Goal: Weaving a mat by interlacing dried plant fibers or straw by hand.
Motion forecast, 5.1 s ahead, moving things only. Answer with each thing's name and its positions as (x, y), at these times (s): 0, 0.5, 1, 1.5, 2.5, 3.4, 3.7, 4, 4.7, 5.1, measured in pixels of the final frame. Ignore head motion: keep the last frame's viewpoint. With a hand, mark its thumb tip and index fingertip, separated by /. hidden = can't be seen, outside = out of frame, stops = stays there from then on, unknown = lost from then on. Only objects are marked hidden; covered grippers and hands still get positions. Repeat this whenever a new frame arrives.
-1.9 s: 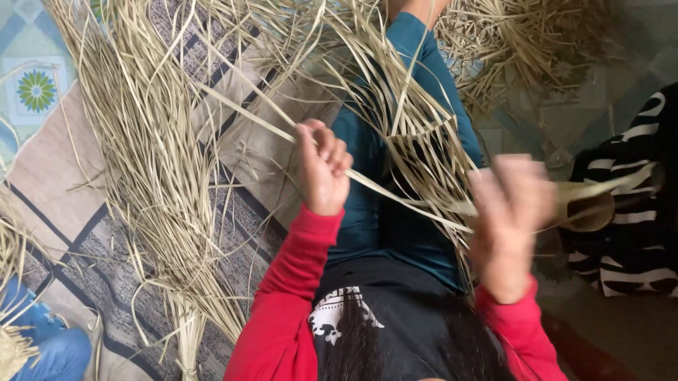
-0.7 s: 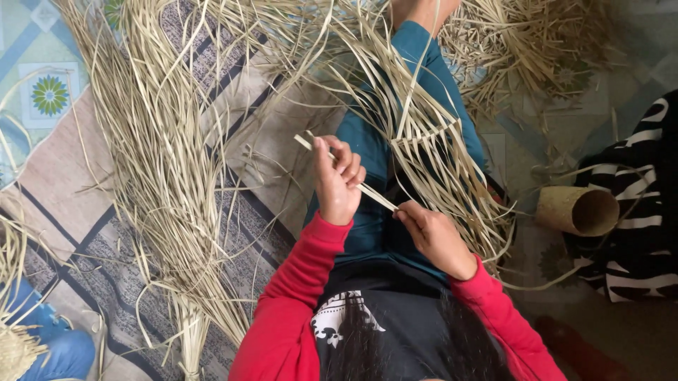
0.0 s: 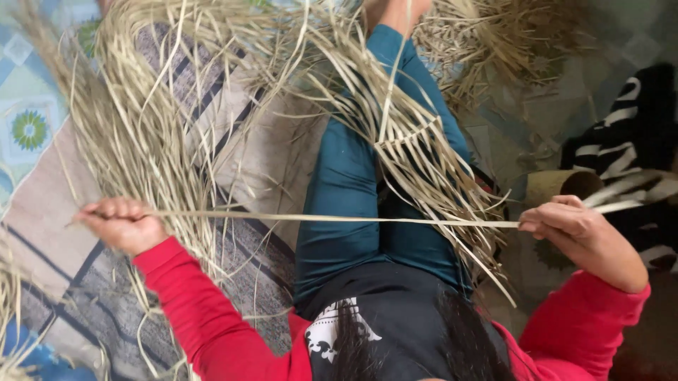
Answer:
pair of long straw strips: (360, 219) (466, 129) (503, 147) (536, 149) (450, 133) (490, 166) (489, 157) (497, 169) (492, 165) (480, 180)
left hand: (74, 216)/(93, 207) (414, 205)/(415, 161) (397, 203)/(396, 194) (445, 219)/(444, 181) (361, 233)/(366, 227) (442, 218)/(442, 216) (446, 208)/(445, 211) (426, 221)/(433, 218) (401, 217)/(404, 214) (406, 218)/(406, 214)
right hand: (535, 232)/(524, 221) (475, 129)/(472, 125) (566, 126)/(568, 121) (594, 137)/(602, 128) (459, 127)/(455, 127) (547, 200)/(558, 193) (482, 213)/(482, 214) (451, 220)/(444, 206) (538, 143)/(525, 148) (433, 217)/(432, 206)

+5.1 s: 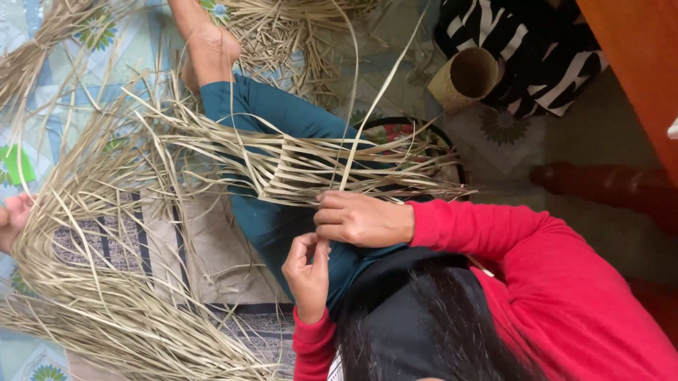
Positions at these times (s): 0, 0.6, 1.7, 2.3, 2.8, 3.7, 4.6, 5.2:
pair of long straw strips: (350, 164) (373, 166) (358, 173) (357, 179) (364, 170) (324, 194) (308, 202) (303, 262)
left hand: (326, 244)/(323, 240) (340, 247)/(339, 241) (358, 241)/(357, 243) (351, 236)/(354, 241) (368, 230)/(369, 228) (251, 313)/(251, 317) (304, 234)/(317, 207) (308, 276)/(307, 283)
right hand: (331, 240)/(322, 232) (349, 241)/(351, 237) (361, 237)/(363, 237) (366, 230)/(365, 231) (356, 210)/(360, 218) (346, 180)/(339, 186) (311, 233)/(301, 230) (324, 255)/(310, 258)

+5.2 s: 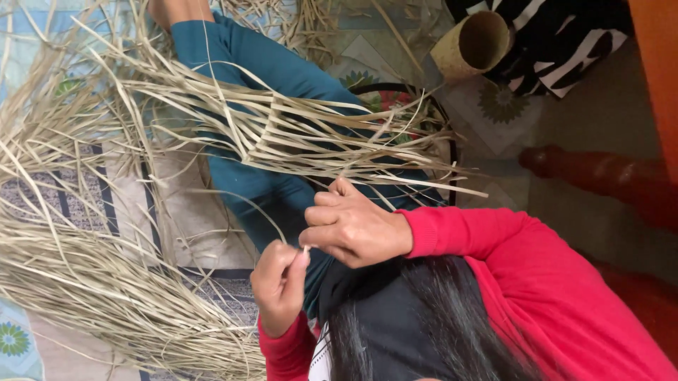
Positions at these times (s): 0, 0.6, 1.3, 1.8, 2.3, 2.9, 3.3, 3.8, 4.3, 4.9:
pair of long straw strips: (302, 243) (280, 220) (297, 178) (353, 109) (331, 127) (251, 165) (259, 172) (253, 170) (256, 170) (260, 172)
partly woven straw mat: (269, 129) (269, 129) (269, 129) (269, 129) (269, 129) (269, 129) (275, 137) (274, 142) stops
left hand: (305, 257)/(305, 266) (224, 352)/(230, 364) (302, 251)/(303, 248) (272, 255)/(275, 249) (251, 299)/(248, 307) (245, 173)/(247, 167) (258, 190)/(256, 185) (254, 182)/(252, 177) (258, 179)/(249, 174) (268, 182)/(258, 178)
right hand: (326, 237)/(310, 240) (366, 116)/(355, 122) (291, 183)/(285, 194) (402, 18)/(376, 31) outside (276, 185)/(264, 182) (265, 192)/(248, 186) (262, 140)/(263, 141) (271, 137)/(266, 141) (273, 146)/(262, 147)

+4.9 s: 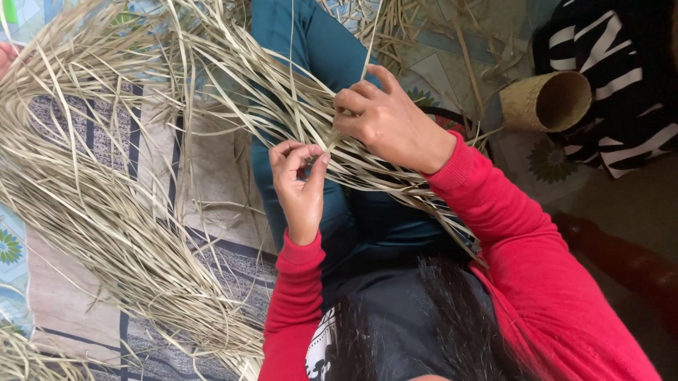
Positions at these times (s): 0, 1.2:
pair of long straw strips: (328, 146) (326, 132)
partly woven straw mat: (337, 129) (337, 115)
left hand: (329, 158)/(323, 151) (312, 137)/(307, 126)
right hand: (352, 125)/(342, 122) (326, 161)/(330, 152)

